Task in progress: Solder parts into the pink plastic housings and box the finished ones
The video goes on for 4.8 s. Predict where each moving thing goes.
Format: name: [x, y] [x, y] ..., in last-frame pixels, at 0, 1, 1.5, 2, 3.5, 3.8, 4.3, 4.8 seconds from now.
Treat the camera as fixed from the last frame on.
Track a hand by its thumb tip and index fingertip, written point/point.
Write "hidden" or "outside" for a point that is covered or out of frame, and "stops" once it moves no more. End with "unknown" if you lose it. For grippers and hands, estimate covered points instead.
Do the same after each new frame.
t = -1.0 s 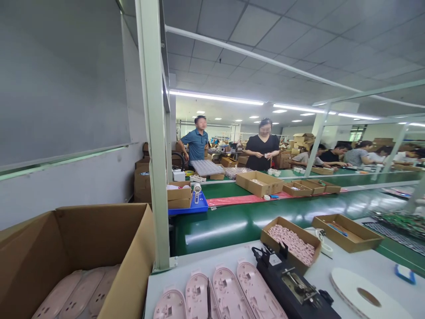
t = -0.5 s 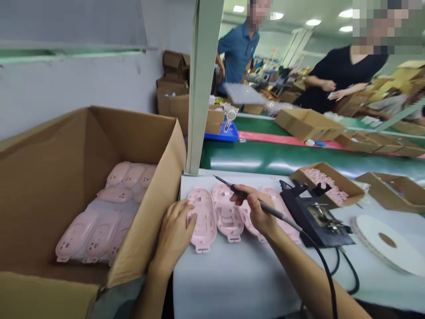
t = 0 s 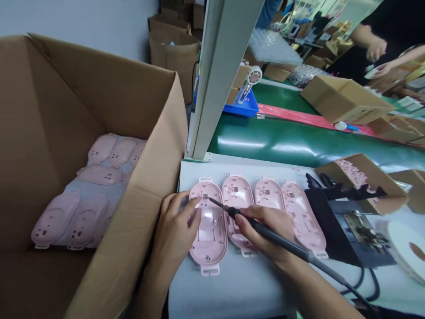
black soldering iron: [259, 229] hidden hidden [271, 241] [319, 283] [266, 276] [257, 276] [253, 288]
pink plastic housing: [207, 227] hidden hidden [213, 239] [204, 269] [207, 277] [208, 280] [209, 280]

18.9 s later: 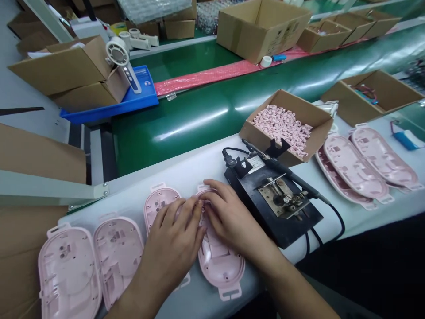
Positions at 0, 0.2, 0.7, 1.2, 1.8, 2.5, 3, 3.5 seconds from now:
left hand: [201, 224]/[202, 203] [202, 225]/[204, 206] [200, 215]/[202, 210] [202, 215]/[204, 210] [198, 220]/[204, 213] [191, 220]/[200, 206] unknown
right hand: [211, 206]/[200, 197] [212, 206]/[201, 198] [212, 206]/[200, 198] [211, 207]/[200, 200] [209, 206]/[199, 202] [263, 159]/[247, 142] [270, 116]/[270, 114] [214, 176]/[213, 170]

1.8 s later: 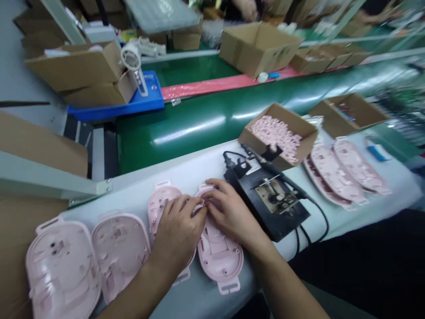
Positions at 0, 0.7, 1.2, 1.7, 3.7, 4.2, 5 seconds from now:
right hand: [207, 204]/[198, 201] [257, 159]/[244, 146] [261, 128]/[262, 126] [218, 171]/[216, 168] outside outside outside

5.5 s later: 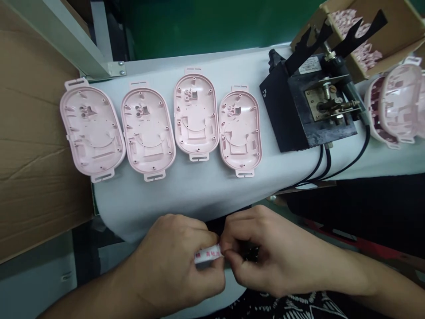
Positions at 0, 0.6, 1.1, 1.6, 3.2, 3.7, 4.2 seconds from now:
white tape roll: [207, 288] [218, 288] [226, 299] [241, 318] hidden hidden hidden

